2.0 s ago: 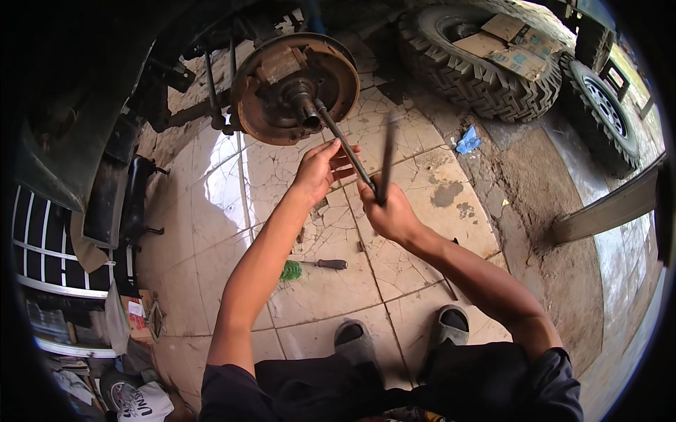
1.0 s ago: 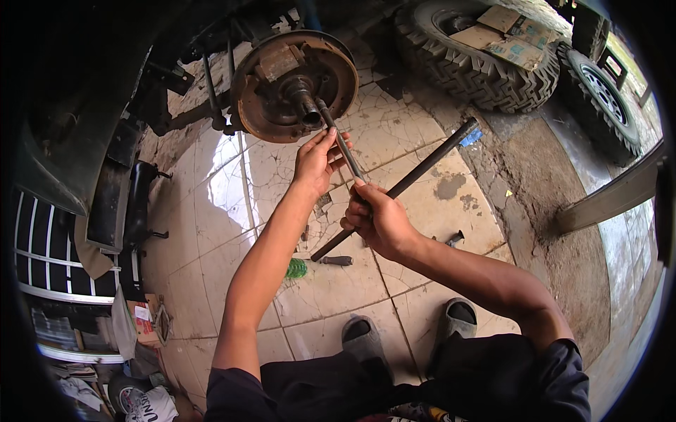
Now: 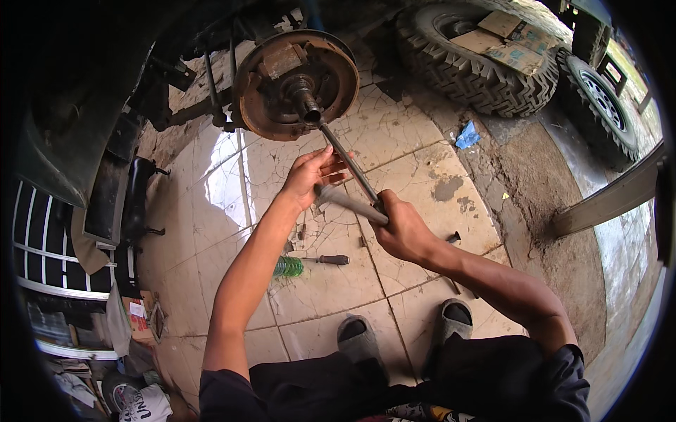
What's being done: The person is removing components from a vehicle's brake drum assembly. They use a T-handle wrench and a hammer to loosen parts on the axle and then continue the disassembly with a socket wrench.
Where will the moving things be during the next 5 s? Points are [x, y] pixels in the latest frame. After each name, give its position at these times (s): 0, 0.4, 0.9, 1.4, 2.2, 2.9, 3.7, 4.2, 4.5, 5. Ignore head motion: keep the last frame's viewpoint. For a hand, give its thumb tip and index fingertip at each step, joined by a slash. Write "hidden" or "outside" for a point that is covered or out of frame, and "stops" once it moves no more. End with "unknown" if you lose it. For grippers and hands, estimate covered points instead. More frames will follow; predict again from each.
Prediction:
long steel socket wrench shaft: [350, 165] [348, 145] [348, 143] [350, 160] [343, 146] [351, 151] [353, 147] [350, 145] [353, 157] [353, 145]
steel wrench crossbar rod: [364, 210] [396, 188] [367, 213] [401, 203] [387, 195] [392, 195] [391, 205] [366, 216] [371, 239] [409, 189]
left hand: [328, 146]/[345, 146] [342, 142]/[345, 131] [341, 141]/[351, 139] [337, 142]/[345, 142] [336, 135]/[344, 137] [340, 145]/[349, 146] [343, 142]/[347, 144] [345, 144]/[352, 142] [345, 156]/[355, 156] [345, 145]/[351, 145]
right hand: [371, 207]/[382, 209] [363, 181]/[366, 196] [375, 191]/[380, 188] [363, 200]/[367, 209] [360, 178]/[361, 192] [367, 201]/[376, 206] [382, 179]/[374, 189] [378, 190]/[382, 189] [378, 213]/[390, 207] [379, 181]/[382, 194]

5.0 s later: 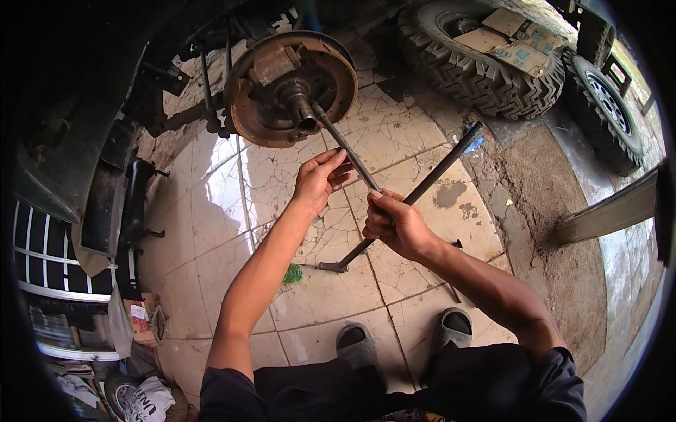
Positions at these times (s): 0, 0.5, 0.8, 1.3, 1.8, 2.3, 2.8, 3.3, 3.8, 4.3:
steel wrench crossbar rod: [407, 202] [393, 210] [367, 226] [373, 232] [401, 199] [369, 245] [405, 201] [377, 221] [405, 201] hidden
right hand: [376, 193]/[379, 206] [385, 182]/[379, 192] [377, 201]/[384, 199] [368, 220]/[383, 214] [365, 191]/[369, 204] [380, 221]/[394, 214] [369, 195]/[372, 207] [382, 199]/[395, 192] [371, 197]/[372, 210] unknown

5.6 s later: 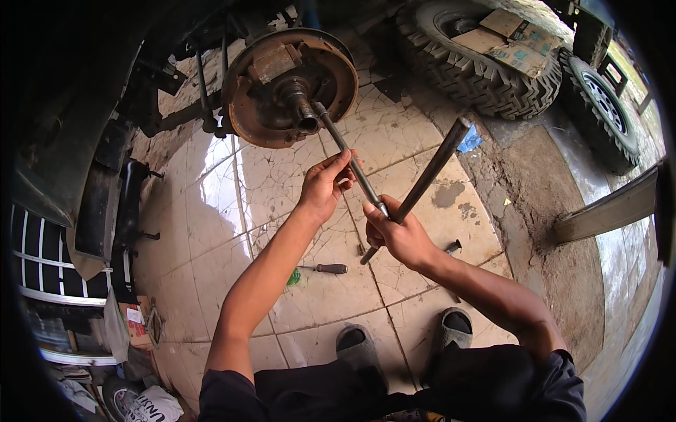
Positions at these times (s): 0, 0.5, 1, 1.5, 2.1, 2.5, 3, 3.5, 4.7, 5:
long steel socket wrench shaft: [350, 159] [348, 158] [342, 158] [334, 154] [344, 162] [344, 162] [329, 170] [344, 162] [336, 159] [336, 159]
steel wrench crossbar rod: [406, 206] [394, 216] [382, 214] [318, 236] [404, 209] [446, 193] [462, 187] [429, 222] [439, 219] [445, 218]
left hand: [344, 152]/[354, 156] [342, 150]/[351, 156] [339, 148]/[343, 153] [339, 151]/[345, 149] [345, 143]/[354, 148] [344, 141]/[352, 144] [330, 147]/[339, 155] [334, 133]/[343, 144] [334, 156]/[349, 155] [343, 163]/[349, 161]
right hand: [366, 206]/[373, 220] [372, 194]/[371, 210] [367, 189]/[362, 203] [349, 220]/[364, 217] [366, 230]/[397, 211] [451, 201]/[463, 187] [461, 193]/[473, 186] [434, 224]/[435, 219] [366, 206]/[367, 221] [365, 213]/[361, 218]

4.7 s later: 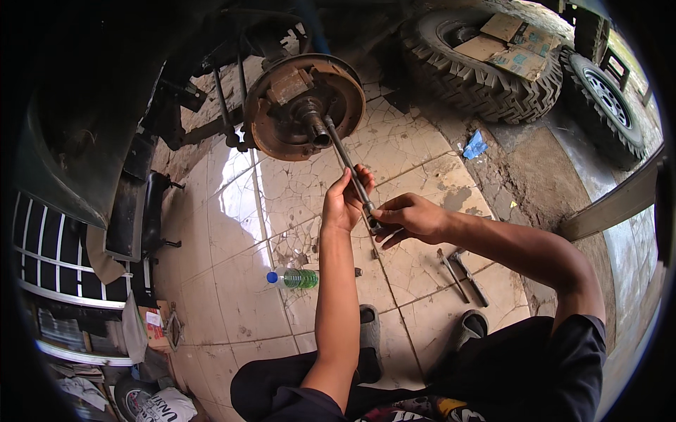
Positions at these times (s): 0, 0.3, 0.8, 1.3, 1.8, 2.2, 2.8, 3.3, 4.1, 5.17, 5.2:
left hand: [350, 167]/[363, 165] [358, 173]/[363, 171] [357, 168]/[365, 167] [342, 155]/[358, 151] [337, 150]/[348, 138] [322, 137]/[335, 124] [315, 131]/[329, 120] stops
right hand: [377, 210]/[379, 224] [377, 216]/[375, 222] [378, 213]/[382, 224] [372, 205]/[373, 219] [369, 201]/[373, 212] [370, 205]/[376, 207] [367, 194]/[369, 207] [367, 192]/[368, 206] [362, 178]/[355, 197] [354, 179]/[360, 189] [355, 178]/[360, 189]

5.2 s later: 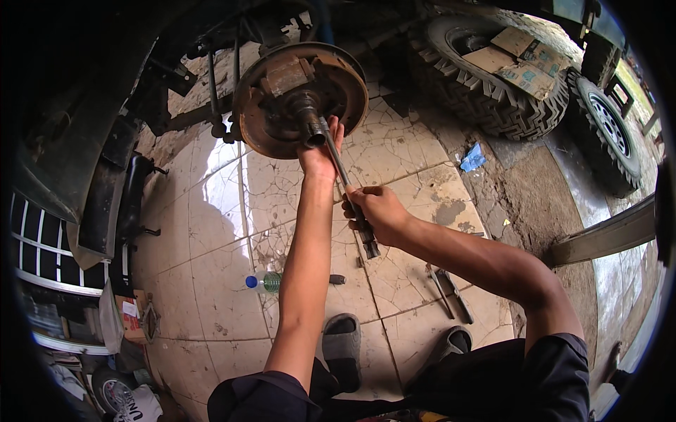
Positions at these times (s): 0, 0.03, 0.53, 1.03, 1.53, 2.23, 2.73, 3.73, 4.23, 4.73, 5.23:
long steel socket wrench shaft: [348, 186] [347, 187] [360, 188] [377, 193] [391, 207] [397, 235] [402, 251] [396, 256] stops
small flat metal locking plate: hidden hidden hidden hidden [360, 150] [346, 182] [369, 211] [361, 233] [359, 241] [359, 244] [366, 269]
left hand: [304, 126]/[321, 118] [304, 126]/[321, 118] [311, 120]/[324, 118] [327, 131]/[334, 130] [348, 169]/[351, 163] [339, 201]/[335, 193] [360, 226]/[354, 216] [351, 244]/[348, 236] [344, 245]/[346, 239] [344, 245]/[344, 241] [357, 265]/[356, 266]
right hand: [345, 185]/[350, 197] [347, 184]/[351, 196] [360, 187]/[364, 198] [380, 202]/[386, 213] [408, 226]/[417, 231] [414, 244]/[428, 240] [413, 254]/[421, 245] [377, 234]/[375, 223] [369, 244]/[365, 237] [364, 250]/[370, 254] [376, 269]/[382, 269]

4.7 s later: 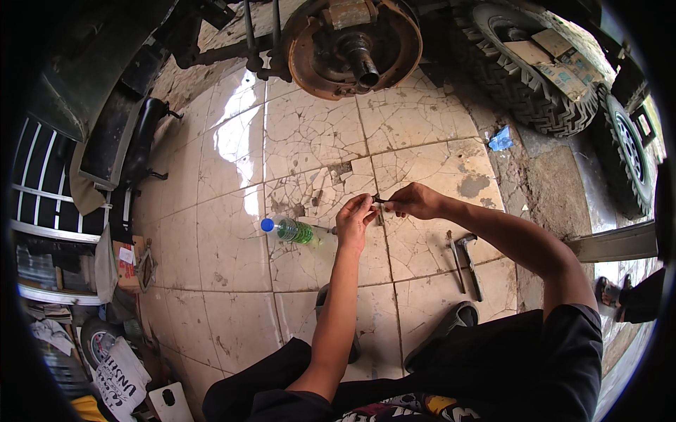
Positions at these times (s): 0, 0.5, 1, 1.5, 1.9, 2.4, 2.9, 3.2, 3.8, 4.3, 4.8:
small flat metal locking plate: [384, 200] [383, 230] [386, 227] [378, 225] [384, 225] [389, 221] [384, 226] [385, 235] [400, 230] stops
left hand: [369, 199]/[369, 195] [374, 224]/[373, 226] [376, 220]/[369, 217] [377, 229]/[369, 224] [378, 230]/[371, 225] [375, 235]/[374, 226] [379, 226]/[378, 225] [379, 230]/[378, 228] [394, 237]/[389, 230] [377, 225]/[373, 217] [379, 229]/[378, 223]
right hand: [390, 206]/[394, 212] [394, 231]/[400, 233] [416, 227]/[418, 222] [405, 227]/[409, 225] [397, 231]/[399, 224] [407, 233]/[403, 223] [395, 222]/[393, 221] [402, 228]/[397, 227] [406, 230]/[406, 226] [415, 227]/[412, 227] [405, 227]/[403, 217]

